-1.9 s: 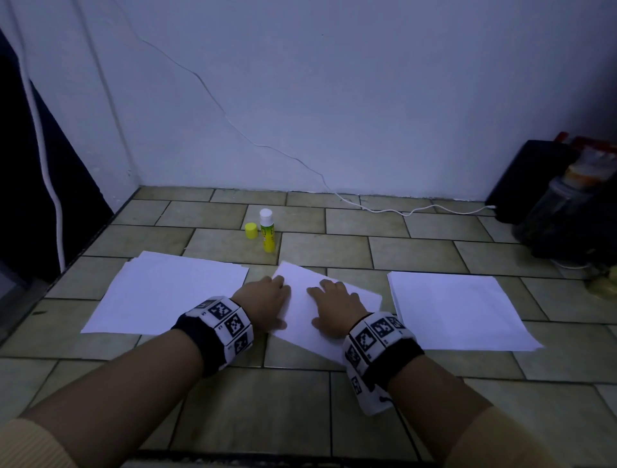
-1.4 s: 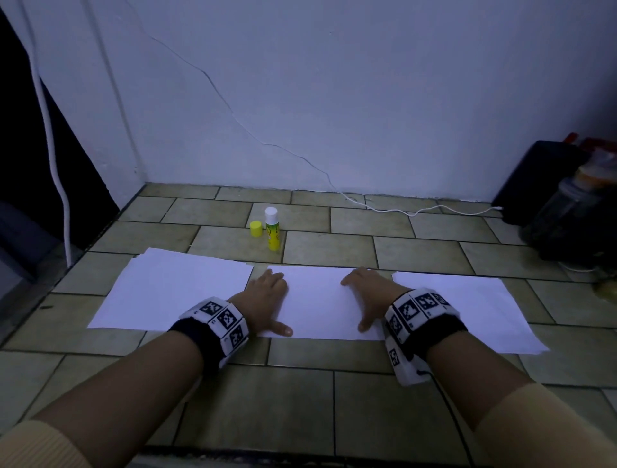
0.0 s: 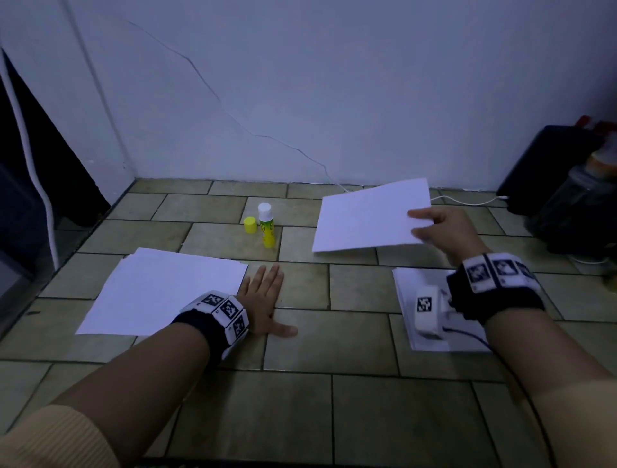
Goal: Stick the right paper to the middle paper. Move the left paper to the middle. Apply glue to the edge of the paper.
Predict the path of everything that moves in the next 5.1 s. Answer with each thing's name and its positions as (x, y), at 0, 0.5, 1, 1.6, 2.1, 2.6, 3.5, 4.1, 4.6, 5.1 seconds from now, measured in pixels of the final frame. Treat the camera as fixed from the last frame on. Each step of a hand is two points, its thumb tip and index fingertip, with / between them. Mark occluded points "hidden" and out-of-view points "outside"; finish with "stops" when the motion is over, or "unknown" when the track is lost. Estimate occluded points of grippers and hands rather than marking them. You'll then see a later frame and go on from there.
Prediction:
white paper sheet: (372, 217) (351, 229) (354, 230) stops
white paper sheet: (164, 292) (164, 292) (164, 292) (164, 292) (164, 294) (182, 274) (294, 318) (309, 315) (309, 315) (312, 309)
yellow glue stick: (267, 226) (267, 226) (267, 226) (267, 226) (267, 226) (267, 226) (267, 226) (267, 226) (265, 223) (317, 245)
left hand: (302, 333)/(279, 271) (298, 334)/(280, 271) (302, 336)/(282, 271) (297, 326)/(276, 274) (233, 309)/(199, 260) (191, 286)/(174, 288) (343, 342)/(308, 317) (307, 346)/(317, 303) (311, 341)/(320, 299) (314, 338)/(322, 296)
right hand: (412, 233)/(410, 212) (388, 245)/(386, 228) (386, 244)/(392, 227) (378, 349)/(417, 281) (383, 363)/(416, 284) (383, 363)/(416, 284) (381, 336)/(413, 279) (352, 229)/(367, 238) (259, 226)/(274, 223) (312, 246)/(315, 231)

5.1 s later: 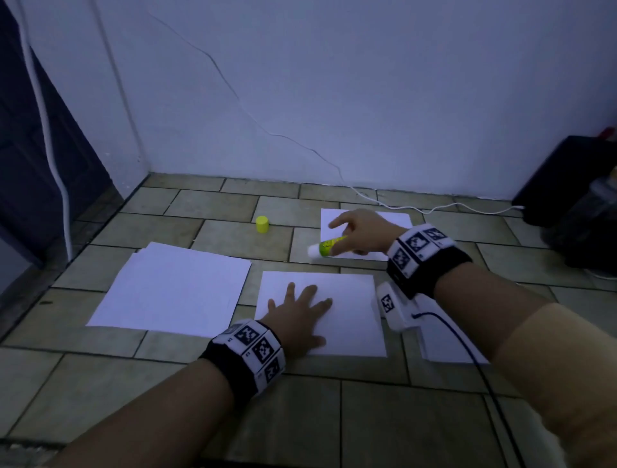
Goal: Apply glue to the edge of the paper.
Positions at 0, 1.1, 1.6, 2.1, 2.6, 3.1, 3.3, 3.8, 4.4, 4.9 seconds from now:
white paper sheet: (321, 312) (319, 308) (313, 335) (326, 323) (324, 327) (328, 325) (326, 327) (312, 323) (314, 322) (315, 335)
yellow glue stick: (330, 248) (381, 306) (393, 260) (342, 251) (350, 276) (390, 317) (390, 302) (363, 253) (373, 287) (398, 274)
left hand: (323, 341)/(331, 299) (319, 323)/(336, 297) (305, 338)/(320, 299) (310, 332)/(307, 299) (311, 334)/(307, 294) (308, 329)/(343, 304) (314, 323)/(338, 306) (317, 325)/(327, 298) (317, 325)/(332, 293) (304, 310)/(327, 291)
right hand: (325, 248)/(328, 233) (376, 314)/(378, 299) (386, 254)/(398, 251) (336, 248)/(349, 243) (357, 281)/(351, 272) (389, 322)/(390, 310) (383, 307)/(388, 292) (358, 253)/(369, 244) (370, 293)/(375, 281) (395, 270)/(404, 268)

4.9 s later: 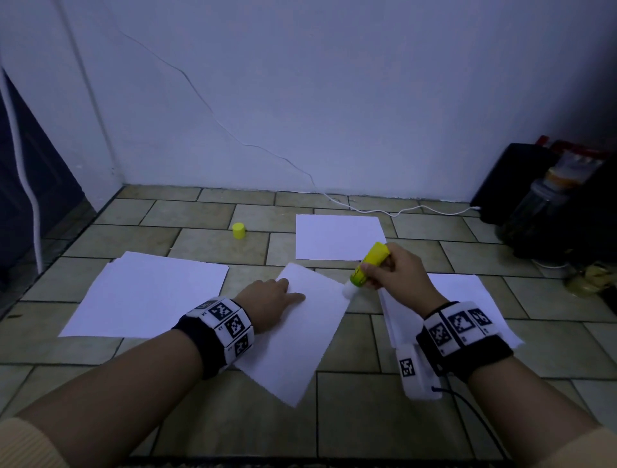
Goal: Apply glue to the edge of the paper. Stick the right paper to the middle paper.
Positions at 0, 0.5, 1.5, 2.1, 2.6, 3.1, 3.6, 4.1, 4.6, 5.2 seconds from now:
white paper sheet: (290, 329) (302, 325) (306, 321) (299, 308) (309, 303) stops
white paper sheet: (451, 298) (451, 298) (451, 298) (451, 298) (451, 298) (451, 298) (451, 298) (451, 298) (436, 289) (438, 293)
yellow glue stick: (366, 269) (332, 256) (362, 295) (367, 229) (274, 235) (258, 233) stops
left hand: (281, 309)/(303, 291) (273, 306)/(285, 287) (268, 306)/(282, 277) (266, 323)/(266, 278) (258, 332)/(263, 278) (259, 331)/(263, 279) (264, 331)/(265, 275) (268, 331)/(269, 276) stops
right hand: (364, 266)/(372, 265) (325, 253)/(338, 249) (359, 304)/(357, 290) (370, 238)/(386, 234) (269, 249)/(275, 233) (260, 246)/(263, 226) (356, 297)/(374, 259) (399, 351)/(425, 286) (422, 299)/(431, 268) (442, 295)/(427, 281)

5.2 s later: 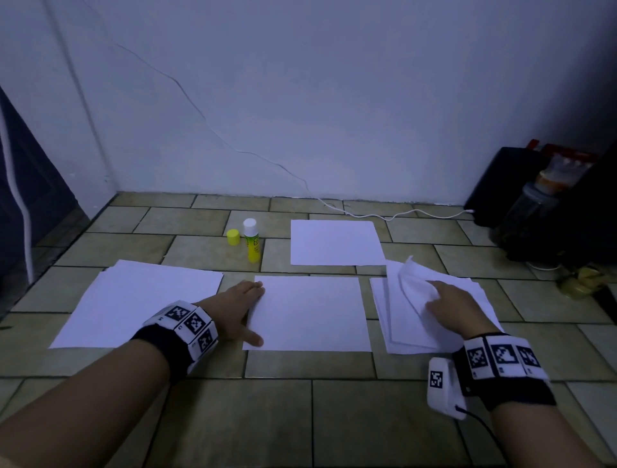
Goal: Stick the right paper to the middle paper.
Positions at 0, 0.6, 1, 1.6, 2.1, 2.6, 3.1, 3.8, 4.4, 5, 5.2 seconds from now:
white paper sheet: (428, 300) (427, 307) (428, 305) (430, 305) (498, 266) (502, 234) (348, 278) (321, 302) (320, 305) (312, 306) (312, 306)
left hand: (265, 340)/(263, 282) (260, 334)/(268, 286) (262, 320)/(263, 288) (314, 283)/(305, 264) (390, 341)/(394, 322) (390, 324)/(407, 321) (273, 323)/(268, 272) (271, 336)/(268, 281) (269, 337)/(267, 282) (256, 321)/(251, 280) (254, 328)/(251, 283)
right hand: (436, 299)/(421, 285) (427, 312)/(418, 297) (430, 310)/(419, 301) (428, 309)/(423, 301) (478, 270)/(470, 259) (477, 237)/(475, 221) (320, 283)/(324, 256) (287, 305)/(296, 281) (277, 307)/(295, 285) (285, 318)/(295, 297) (281, 322)/(294, 295)

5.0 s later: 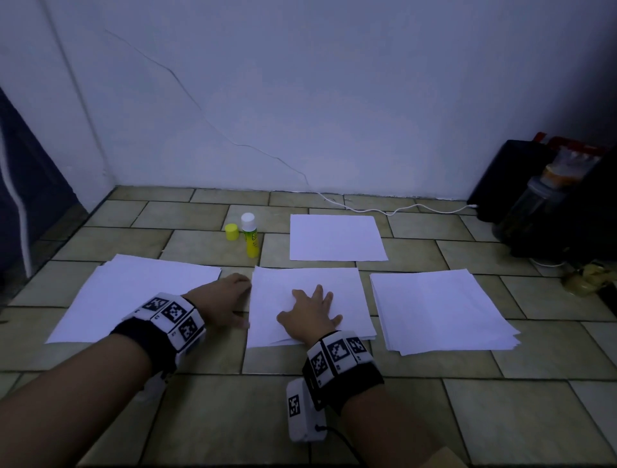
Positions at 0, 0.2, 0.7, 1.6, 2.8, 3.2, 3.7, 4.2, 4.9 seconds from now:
left hand: (254, 317)/(250, 275) (253, 323)/(250, 278) (253, 319)/(260, 278) (254, 322)/(260, 284) (254, 322)/(260, 282) (243, 313)/(248, 278) (264, 323)/(257, 274) (262, 336)/(258, 277) (269, 327)/(247, 288)
right hand: (284, 313)/(294, 292) (280, 318)/(294, 291) (288, 323)/(292, 290) (292, 324)/(291, 292) (283, 324)/(290, 291) (294, 312)/(289, 292) (294, 329)/(290, 291) (260, 316)/(261, 279) (304, 321)/(331, 275)

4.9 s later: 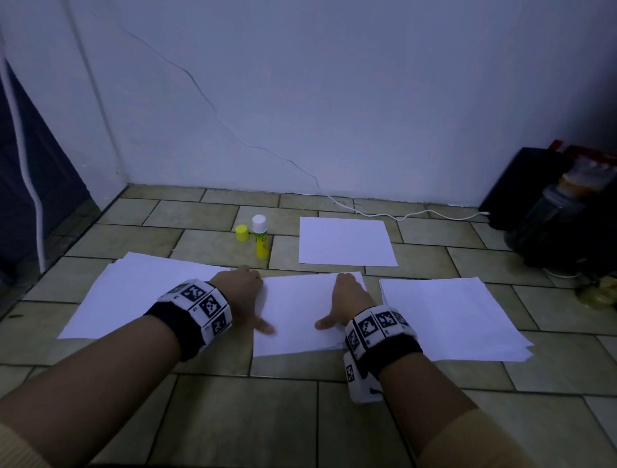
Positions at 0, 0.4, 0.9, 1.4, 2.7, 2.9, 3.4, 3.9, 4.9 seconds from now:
white paper sheet: (309, 313) (304, 345) (305, 340) (306, 339) (317, 321) (314, 321) (311, 321) (312, 344) (309, 345)
left hand: (277, 330)/(255, 289) (275, 317)/(284, 312) (272, 331)/(273, 281) (274, 332)/(278, 275) (269, 346)/(263, 292) (269, 346)/(264, 294) (270, 359)/(265, 295) (283, 332)/(282, 305) (267, 307)/(285, 288)
right hand: (312, 325)/(340, 279) (308, 315)/(301, 296) (274, 327)/(276, 285) (288, 323)/(296, 281) (286, 326)/(274, 294) (298, 305)/(293, 286) (314, 302)/(330, 273) (294, 325)/(300, 296) (313, 319)/(306, 303)

